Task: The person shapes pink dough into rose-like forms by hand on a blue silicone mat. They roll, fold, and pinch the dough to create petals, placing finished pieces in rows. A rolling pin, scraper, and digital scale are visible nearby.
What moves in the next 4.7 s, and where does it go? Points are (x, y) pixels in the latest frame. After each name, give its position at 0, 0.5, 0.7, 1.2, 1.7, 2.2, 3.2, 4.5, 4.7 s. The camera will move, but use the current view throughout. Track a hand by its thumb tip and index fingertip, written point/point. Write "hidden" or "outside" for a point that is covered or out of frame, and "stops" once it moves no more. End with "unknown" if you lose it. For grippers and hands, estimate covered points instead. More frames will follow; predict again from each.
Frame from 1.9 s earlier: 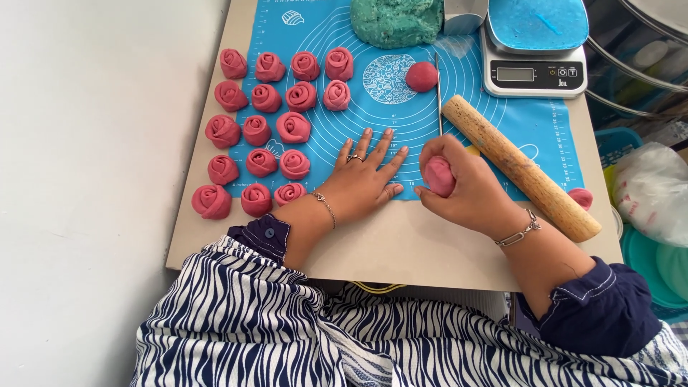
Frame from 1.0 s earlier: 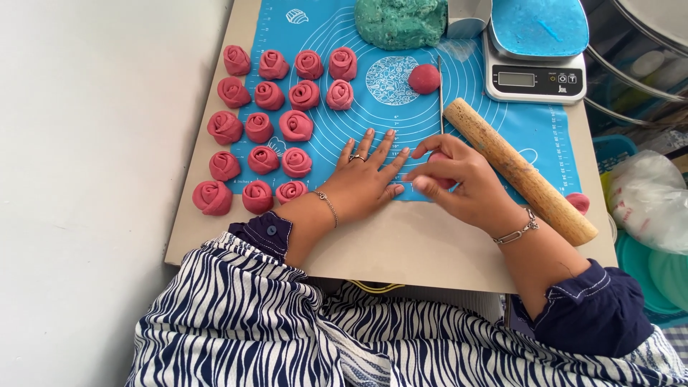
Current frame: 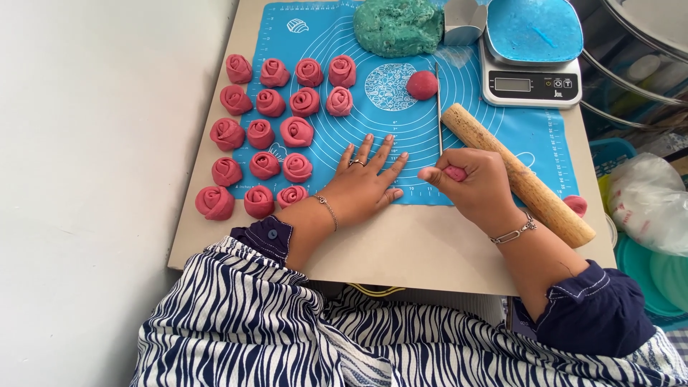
light pink dough ball: (455, 173) (446, 167) (447, 169) (455, 182) (435, 175) (440, 180) (443, 183) (463, 166) (468, 166)
right hand: (420, 168)/(434, 180) (421, 176)/(436, 146) (418, 177)/(429, 161) (421, 167)/(437, 188) (411, 185)/(409, 173) (408, 190)/(404, 167) (409, 183)/(421, 185) (425, 161)/(439, 163) (427, 161)/(440, 165)

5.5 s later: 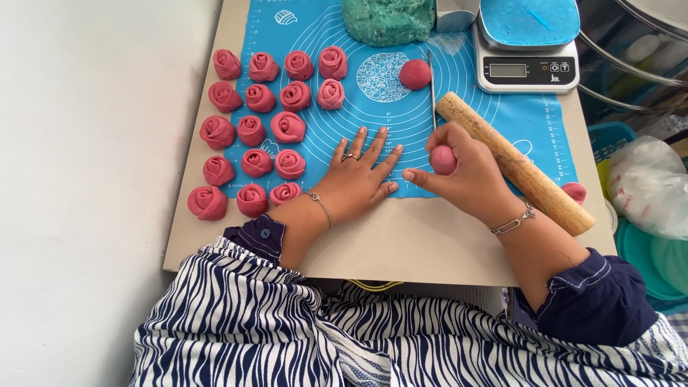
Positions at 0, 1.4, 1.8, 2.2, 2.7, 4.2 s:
light pink dough ball: (443, 159) (445, 161) (459, 167) (442, 156) (444, 166) (399, 154)
left hand: (396, 181)/(400, 148) (396, 182)/(399, 150) (395, 183)/(399, 149) (395, 182)/(399, 149) (395, 183)/(398, 149) (412, 164)/(397, 115)
right hand: (405, 171)/(429, 147) (407, 172)/(411, 153) (420, 159)/(442, 176) (414, 171)/(424, 140) (426, 172)/(414, 160) (402, 166)/(392, 133)

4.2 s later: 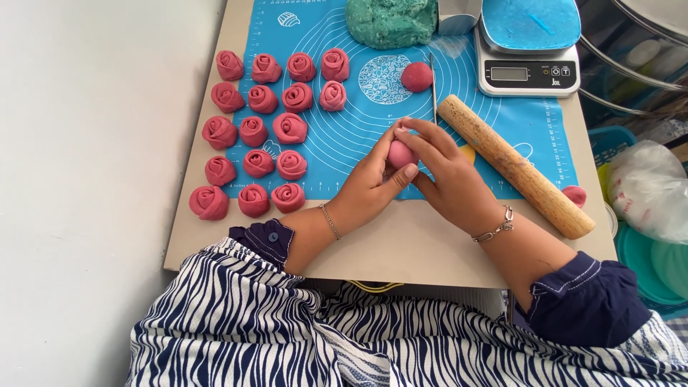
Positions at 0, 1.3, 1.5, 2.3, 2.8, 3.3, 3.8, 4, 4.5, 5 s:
light pink dough ball: (402, 155) (385, 173) (398, 153) (398, 158) (398, 161) (383, 164) (388, 152) (381, 147) (367, 150) (373, 151)
left hand: (416, 165)/(400, 117) (394, 153)/(404, 174) (405, 161)/(401, 126) (361, 125)/(377, 170) (397, 151)/(412, 129) (404, 167)/(411, 159) (389, 150)/(401, 125) (396, 155)/(381, 114) (387, 151)/(385, 148) (391, 148)/(395, 143)
right hand: (405, 167)/(395, 134) (403, 179)/(398, 149) (411, 173)/(404, 146) (410, 173)/(403, 155) (411, 177)/(405, 156) (412, 178)/(407, 160) stops

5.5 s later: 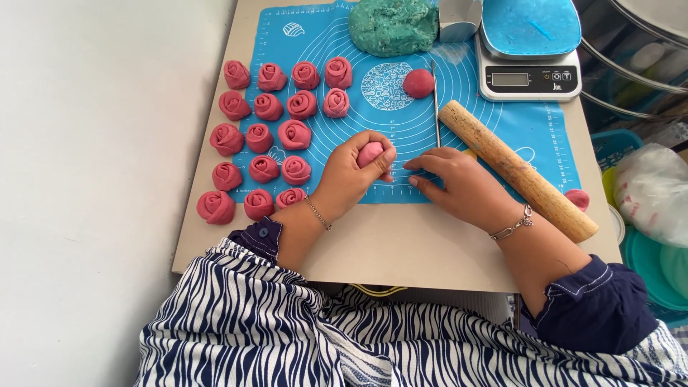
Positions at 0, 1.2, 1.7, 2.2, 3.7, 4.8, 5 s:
light pink dough ball: (371, 155) (365, 160) (367, 179) (375, 165) (409, 181) (451, 239) hidden
left hand: (394, 151)/(393, 150) (387, 139)/(393, 144) (368, 127)/(388, 177) (405, 172)/(396, 153) (407, 179)/(396, 133) (433, 253)/(454, 226) (423, 217)/(434, 206)
right hand: (413, 183)/(408, 168) (415, 184)/(409, 171) (413, 183)/(408, 170) (413, 184)/(407, 169) (400, 200)/(397, 153) (507, 250)/(513, 216) (429, 241)/(441, 206)

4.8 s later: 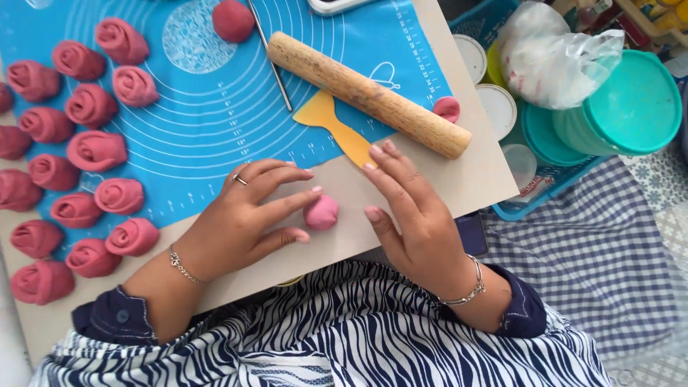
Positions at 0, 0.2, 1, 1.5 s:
left hand: (306, 237)/(318, 196) (274, 205)/(287, 182) (252, 169)/(262, 166) (238, 154)/(248, 155)
right hand: (371, 209)/(366, 168) (297, 225)/(297, 178) (294, 214)/(268, 181) (295, 204)/(289, 166)

